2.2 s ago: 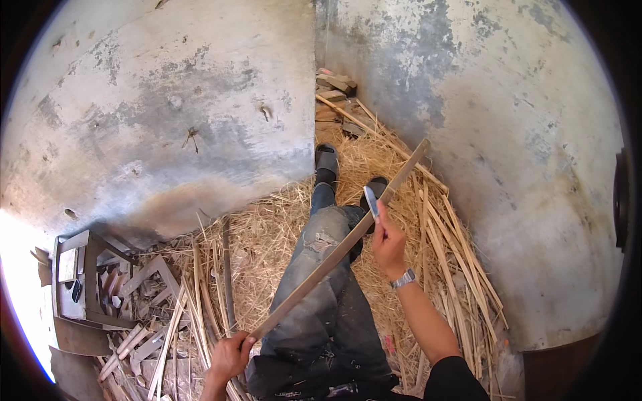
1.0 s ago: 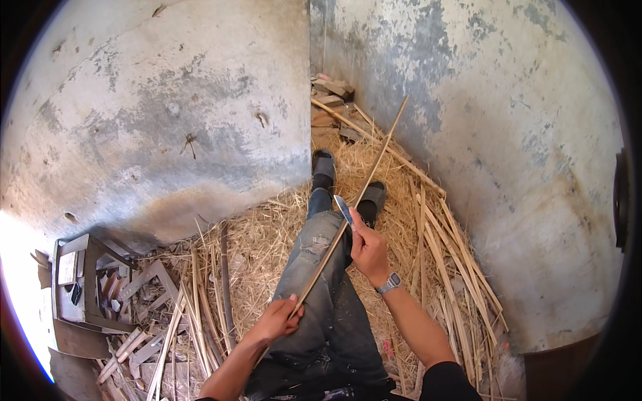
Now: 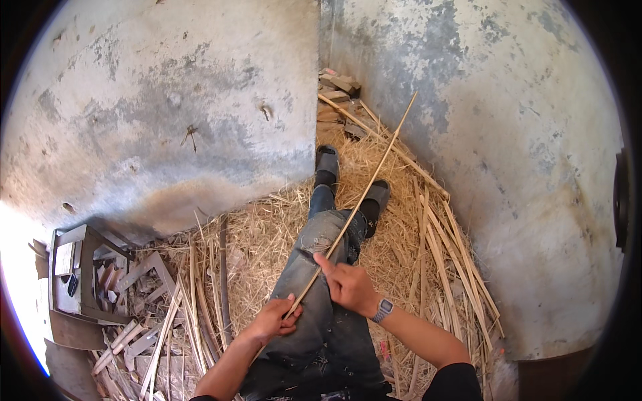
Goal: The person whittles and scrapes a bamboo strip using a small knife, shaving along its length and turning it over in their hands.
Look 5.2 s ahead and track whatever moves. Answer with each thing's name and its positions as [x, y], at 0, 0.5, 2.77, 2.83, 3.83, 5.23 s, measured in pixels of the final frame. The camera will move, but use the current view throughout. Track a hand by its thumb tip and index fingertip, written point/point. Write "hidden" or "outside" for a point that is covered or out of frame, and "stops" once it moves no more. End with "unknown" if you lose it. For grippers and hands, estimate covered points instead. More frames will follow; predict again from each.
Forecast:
small knife with pink handle: [315, 260] [316, 276] [355, 209] [336, 222] [341, 225] [353, 208]
left hand: [291, 291]/[298, 315] [292, 292]/[298, 317] [267, 331]/[265, 322] [272, 327]/[271, 317] [293, 318]/[296, 299] [291, 318]/[291, 300]
right hand: [337, 269]/[328, 256] [330, 288]/[310, 274] [362, 225]/[360, 206] [350, 237]/[346, 217] [356, 240]/[350, 220] [356, 236]/[352, 212]

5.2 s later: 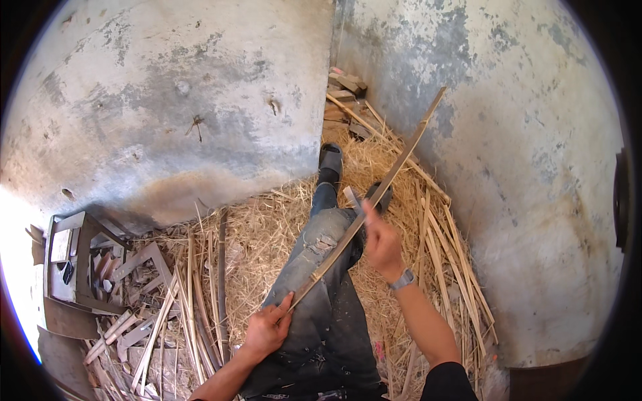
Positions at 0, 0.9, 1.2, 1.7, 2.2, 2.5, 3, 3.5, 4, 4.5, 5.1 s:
long bamboo strip: [356, 225] [358, 228] [363, 221] [332, 259] [337, 249] [354, 226] [350, 236] [342, 243] [339, 247] [333, 259] [47, 187]
small knife with pink handle: [357, 206] [344, 251] [349, 228] [409, 182] [365, 211] [325, 255] [326, 283] [329, 273] [355, 240] [431, 201] [414, 221]
left hand: [290, 314]/[291, 295] [292, 314]/[292, 295] [280, 321]/[279, 304] [228, 348]/[227, 334] [236, 342]/[239, 325] [268, 327]/[269, 305] [277, 326]/[277, 307] [246, 339]/[248, 322] [244, 338]/[246, 320] [234, 341]/[234, 325] [168, 312]/[176, 299]
right hand: [359, 234]/[356, 210] [330, 267]/[346, 236] [333, 241]/[358, 210] [394, 190]/[417, 169] [372, 225]/[371, 206] [333, 269]/[328, 249] [332, 294]/[322, 278] [347, 276]/[328, 262] [370, 249]/[357, 234] [428, 204]/[429, 191] [409, 230]/[406, 224]

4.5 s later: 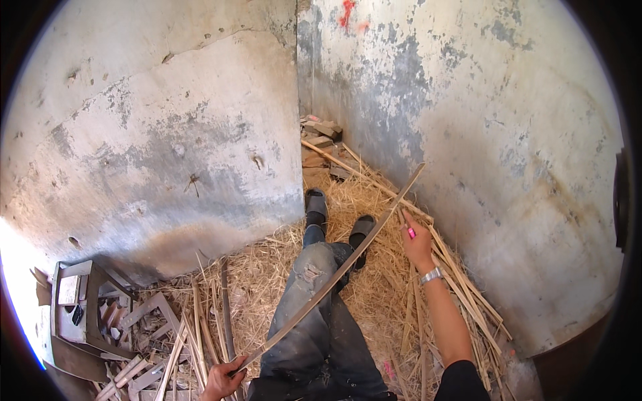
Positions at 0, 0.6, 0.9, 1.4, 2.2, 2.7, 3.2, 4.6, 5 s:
long bamboo strip: [326, 288] [69, 228] [75, 167] [60, 266] [329, 293] [335, 284] [335, 284] [335, 281] [338, 277]
small knife with pink handle: [405, 222] [392, 242] [384, 246] [382, 247] [359, 248] [391, 208] [358, 244] [376, 219] [362, 229]
left hand: [244, 370]/[243, 356] [181, 341]/[188, 330] [185, 298]/[194, 301] [203, 322]/[216, 323] [246, 372]/[240, 375] [244, 369]/[240, 368] [248, 365]/[240, 367] [257, 364]/[246, 369] [261, 365]/[249, 369]
right hand: [403, 225]/[402, 214] [388, 251]/[386, 246] [382, 256]/[380, 252] [380, 256]/[374, 259] [368, 253]/[367, 265] [392, 213]/[394, 227] [364, 248]/[368, 260] [380, 224]/[384, 237] [366, 232]/[369, 244]

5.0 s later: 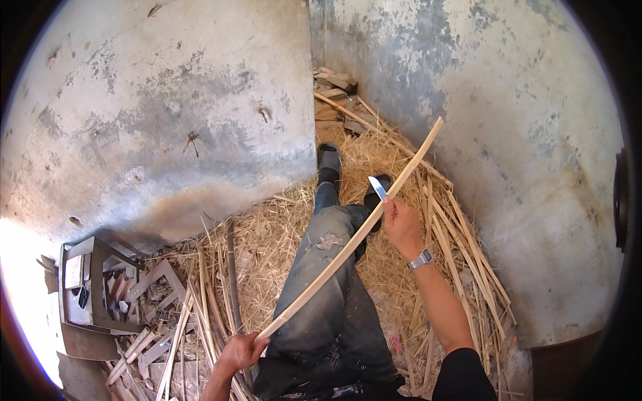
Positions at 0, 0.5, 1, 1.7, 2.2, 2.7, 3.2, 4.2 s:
long bamboo strip: [352, 246] [356, 239] [359, 234] [357, 215] [357, 215] [352, 213] [351, 223] [348, 229]
small knife with pink handle: [382, 193] [359, 220] [330, 281] [326, 259] [372, 196] [354, 218] [341, 244] [345, 241]
left hand: [268, 342]/[255, 346] [288, 331]/[275, 335] [302, 316]/[290, 324] [304, 305]/[293, 314] [304, 311]/[293, 320] [300, 312]/[291, 319] [281, 328]/[271, 334] [263, 334]/[255, 339]
right hand: [387, 198]/[389, 211] [365, 228]/[368, 238] [339, 283]/[348, 293] [331, 265]/[348, 266] [364, 215]/[382, 220] [350, 236]/[368, 237] stops

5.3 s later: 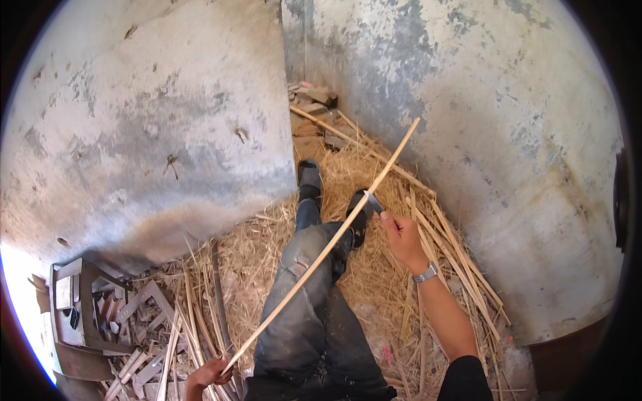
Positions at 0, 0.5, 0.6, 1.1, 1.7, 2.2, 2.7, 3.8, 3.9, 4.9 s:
long bamboo strip: [326, 252] [327, 256] [323, 255] [330, 240] [335, 232] [328, 237] [331, 235] stops
small knife with pink handle: [378, 208] [379, 185] [361, 191] [320, 247] [304, 279] [355, 224] [352, 187] [336, 215] [344, 205] [366, 183]
left hand: [225, 357]/[222, 378] [225, 350]/[221, 372] [228, 353]/[222, 372] [246, 337]/[246, 362] [259, 327]/[262, 353] [261, 336]/[263, 363] [259, 339]/[261, 365] [256, 334]/[256, 360] stops
right hand: [382, 216]/[379, 222] [383, 198]/[382, 182] [373, 204]/[371, 187] [332, 259]/[326, 241] [317, 295]/[304, 278] [356, 238]/[358, 218] [363, 202]/[360, 186] [355, 220]/[349, 205] [358, 213]/[352, 200] [368, 205]/[363, 190]

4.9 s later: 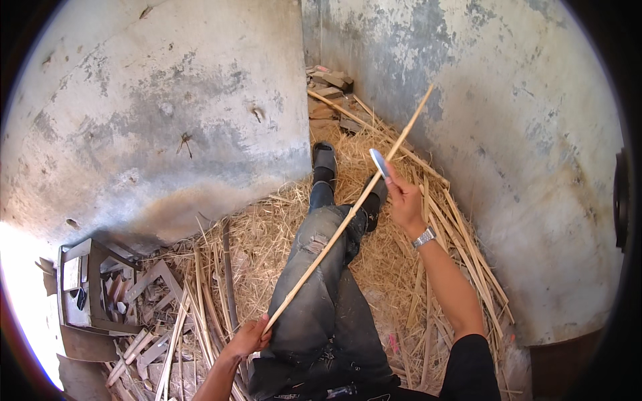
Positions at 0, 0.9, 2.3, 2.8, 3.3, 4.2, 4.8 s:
small knife with pink handle: [381, 166] [374, 177] [347, 202] [333, 227] [341, 219] [351, 219] [377, 180]
left hand: [265, 312]/[263, 339] [269, 311]/[266, 338] [257, 321]/[252, 347] [254, 322]/[247, 346] [252, 324]/[243, 348] [251, 326]/[244, 349] [244, 326]/[240, 349]
right hand: [383, 188]/[378, 174] [373, 199]/[368, 182] [365, 223]/[345, 210] [359, 230]/[338, 218] [365, 222]/[341, 216] [366, 234]/[355, 222] [378, 207]/[375, 201]

